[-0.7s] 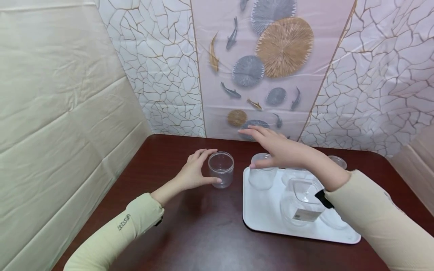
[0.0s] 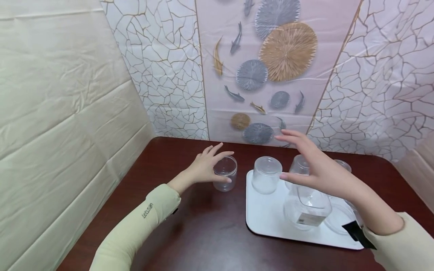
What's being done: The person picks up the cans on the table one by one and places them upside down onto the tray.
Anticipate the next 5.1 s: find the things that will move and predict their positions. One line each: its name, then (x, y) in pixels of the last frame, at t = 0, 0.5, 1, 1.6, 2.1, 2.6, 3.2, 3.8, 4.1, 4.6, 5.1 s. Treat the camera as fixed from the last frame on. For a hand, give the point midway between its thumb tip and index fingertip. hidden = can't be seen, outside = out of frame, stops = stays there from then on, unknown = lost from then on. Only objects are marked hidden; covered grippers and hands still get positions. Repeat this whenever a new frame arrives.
clear plastic cylindrical can: (224, 174) (224, 174) (224, 174) (225, 172) (230, 154) (238, 140) (258, 151) (268, 156) (270, 154) (273, 154) (270, 157)
left hand: (235, 166) (240, 171) (237, 173) (235, 169) (234, 153) (236, 141) (252, 152) (259, 158) (258, 157) (243, 144) (229, 145)
right hand: (281, 157) (293, 165) (293, 164) (291, 163) (288, 161) (288, 151) (288, 135) (282, 145) (285, 143) (287, 143) (282, 147)

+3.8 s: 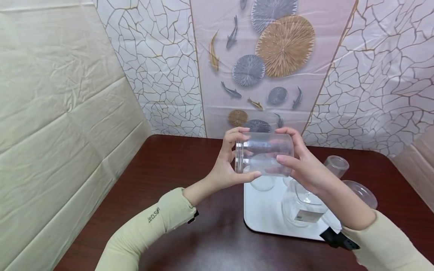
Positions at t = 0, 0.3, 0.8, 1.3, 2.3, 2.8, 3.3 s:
clear plastic cylindrical can: (264, 154) (267, 152) (270, 152) (267, 155) (259, 186) (263, 200) (264, 204)
left hand: (256, 156) (255, 155) (239, 142) (225, 143) (206, 160) (198, 167) (199, 168)
right hand: (280, 142) (282, 141) (284, 141) (279, 144) (259, 181) (260, 196) (260, 201)

